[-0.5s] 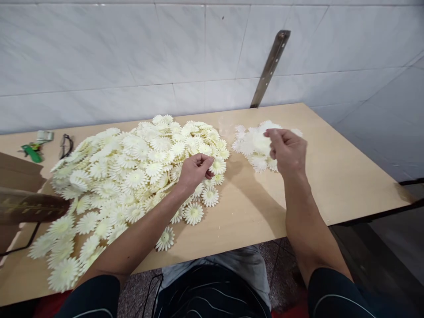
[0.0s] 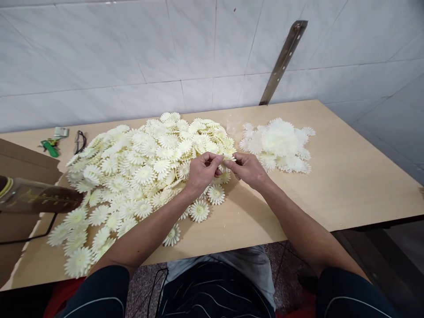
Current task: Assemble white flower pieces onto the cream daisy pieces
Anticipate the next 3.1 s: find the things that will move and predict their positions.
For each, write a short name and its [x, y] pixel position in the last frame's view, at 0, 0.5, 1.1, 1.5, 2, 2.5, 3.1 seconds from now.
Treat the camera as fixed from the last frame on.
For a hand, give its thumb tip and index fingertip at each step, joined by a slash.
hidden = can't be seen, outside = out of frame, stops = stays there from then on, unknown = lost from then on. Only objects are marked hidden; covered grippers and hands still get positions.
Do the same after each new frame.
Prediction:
left hand: [229, 153]/[221, 161] [230, 153]/[222, 163] [226, 151]/[219, 160] [225, 152]/[218, 159] [227, 154]/[220, 161] [221, 151]/[215, 158] [224, 152]/[216, 160]
right hand: [220, 160]/[239, 169] [225, 154]/[237, 169] [225, 158]/[231, 156] [221, 162]/[222, 156] [222, 158]/[226, 160] [234, 150]/[235, 155] [275, 134]/[272, 135]

